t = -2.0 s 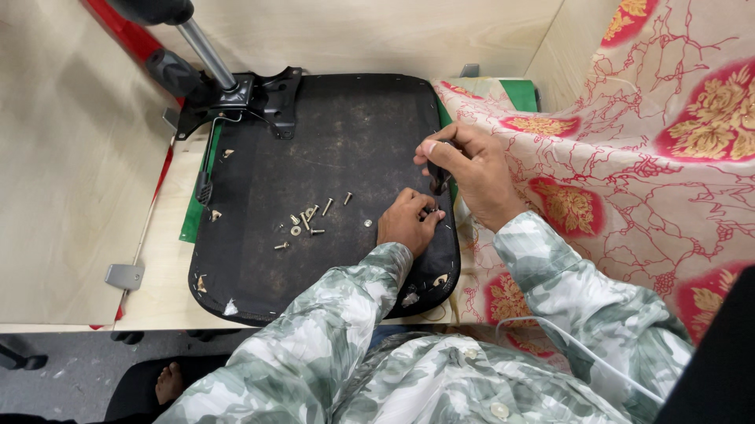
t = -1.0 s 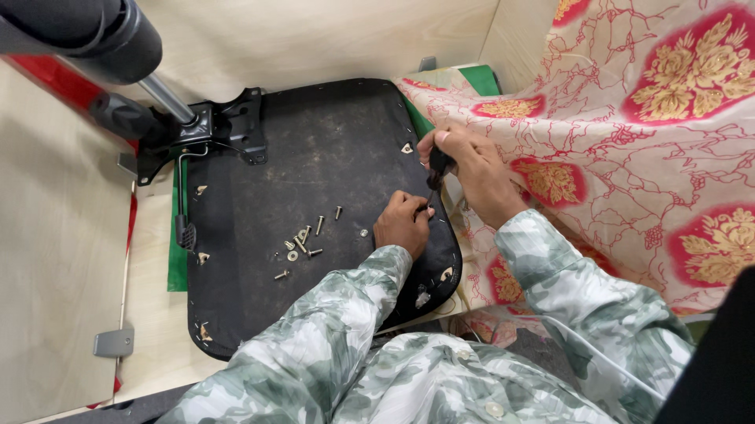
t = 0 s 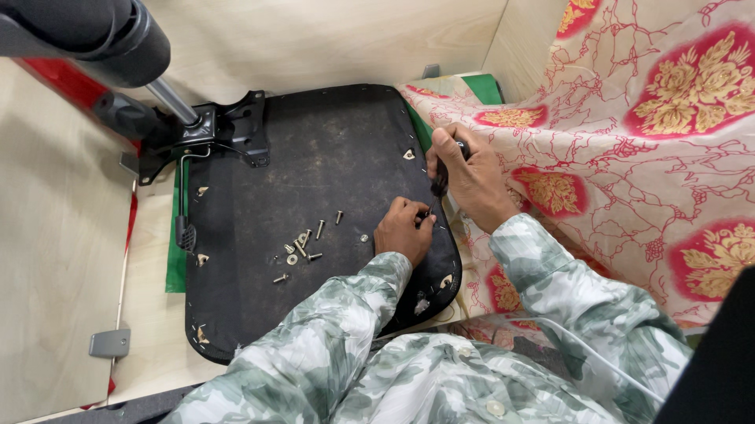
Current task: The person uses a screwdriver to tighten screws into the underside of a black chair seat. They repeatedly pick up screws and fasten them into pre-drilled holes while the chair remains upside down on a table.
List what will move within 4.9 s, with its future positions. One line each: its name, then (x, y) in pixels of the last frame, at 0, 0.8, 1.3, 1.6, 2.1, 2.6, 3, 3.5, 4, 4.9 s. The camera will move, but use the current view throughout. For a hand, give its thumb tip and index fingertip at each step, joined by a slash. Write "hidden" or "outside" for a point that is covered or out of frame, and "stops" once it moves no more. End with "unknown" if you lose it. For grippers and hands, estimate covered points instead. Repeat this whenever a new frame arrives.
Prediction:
right hand: (438, 131)/(434, 156) (447, 149)/(431, 147) (466, 121)/(440, 133) (439, 151)/(447, 158) (451, 121)/(438, 149) (452, 137)/(444, 147) (444, 131)/(430, 144) (449, 132)/(430, 150) (434, 144)/(430, 153) (431, 150)/(440, 157)

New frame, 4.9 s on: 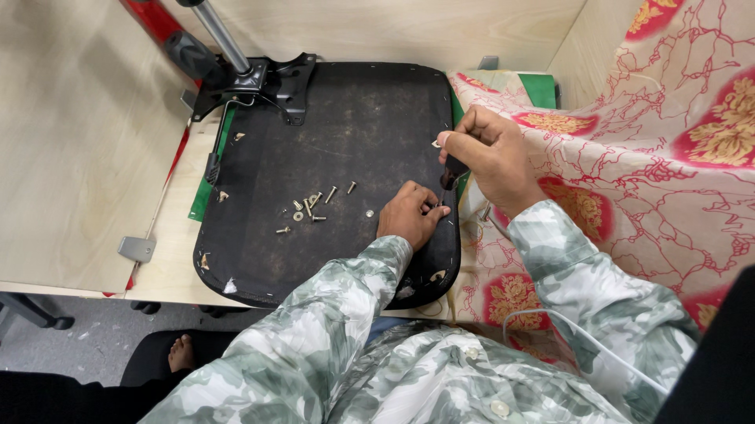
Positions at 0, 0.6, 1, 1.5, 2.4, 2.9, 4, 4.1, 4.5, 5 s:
right hand: (448, 136)/(456, 146) (481, 105)/(454, 127) (469, 122)/(457, 135) (448, 134)/(436, 143) (441, 134)/(439, 144) (449, 120)/(425, 120) (469, 135)/(452, 130) (464, 125)/(444, 130) (474, 120)/(446, 125) (469, 130)/(479, 139)

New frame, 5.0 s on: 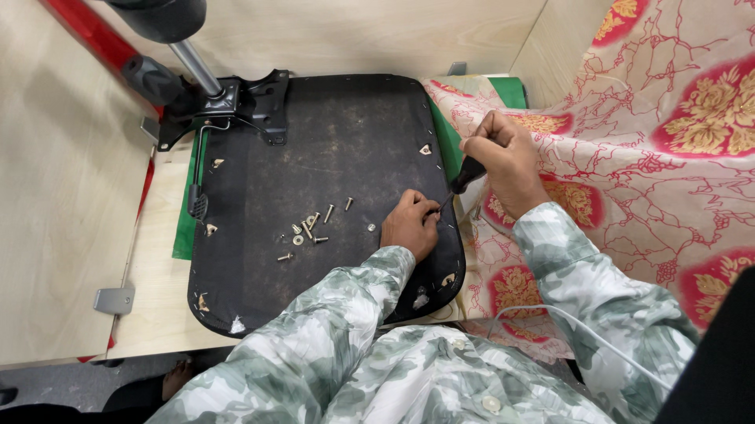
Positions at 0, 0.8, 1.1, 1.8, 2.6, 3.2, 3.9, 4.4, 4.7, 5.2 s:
left hand: (435, 216)/(437, 208) (438, 214)/(432, 210) (436, 215)/(436, 208) (449, 216)/(438, 213) stops
right hand: (467, 139)/(477, 146) (472, 137)/(446, 150) (448, 148)/(456, 159) (464, 111)/(451, 150) (454, 135)/(451, 142) (481, 118)/(451, 124) (449, 152)/(462, 153) (451, 128)/(437, 154) (475, 128)/(450, 136) (449, 147)/(464, 149)

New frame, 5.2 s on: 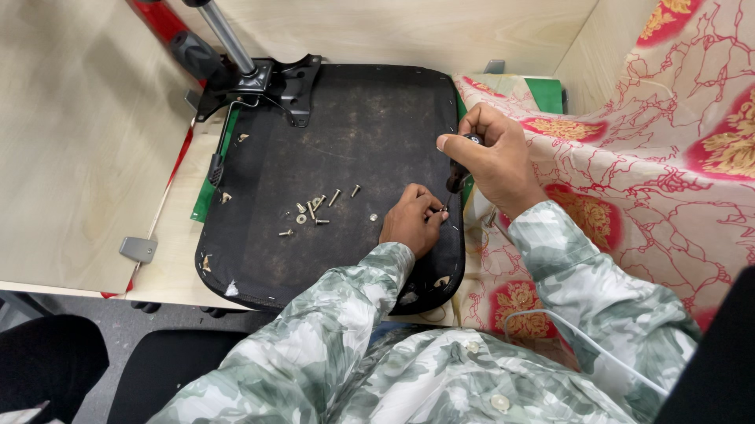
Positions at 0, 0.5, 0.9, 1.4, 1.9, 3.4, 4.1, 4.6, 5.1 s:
right hand: (446, 139)/(463, 144) (465, 111)/(456, 145) (465, 131)/(443, 152) (444, 144)/(458, 150) (470, 124)/(451, 140) (442, 147)/(441, 157) (470, 129)/(444, 135) (446, 145)/(456, 148) (475, 121)/(447, 144)

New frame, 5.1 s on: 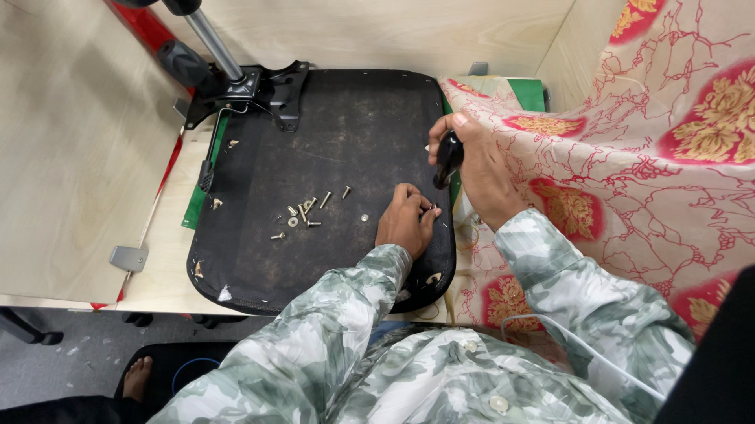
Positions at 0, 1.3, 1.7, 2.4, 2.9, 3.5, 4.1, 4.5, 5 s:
right hand: (461, 119)/(435, 142) (438, 143)/(438, 133) (438, 130)/(433, 148) (444, 129)/(437, 145) (457, 118)/(431, 126) (437, 133)/(428, 143) (442, 128)/(435, 136) (428, 137)/(417, 139) (434, 132)/(424, 139)

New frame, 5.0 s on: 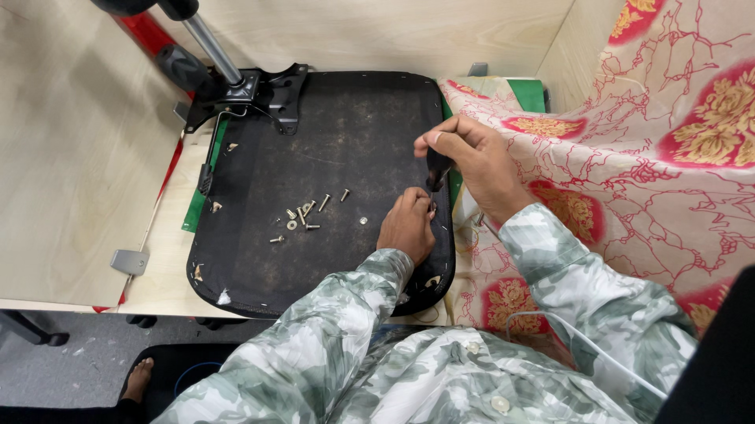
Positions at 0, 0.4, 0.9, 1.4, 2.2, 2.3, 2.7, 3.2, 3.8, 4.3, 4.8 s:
right hand: (438, 135)/(427, 141) (433, 140)/(431, 149) (435, 139)/(431, 141) (441, 119)/(427, 131) (432, 146)/(418, 143) (426, 146)/(417, 151) (438, 152)/(431, 150) (429, 156)/(427, 145) (439, 131)/(426, 143) (429, 135)/(430, 147) (448, 132)/(434, 147)

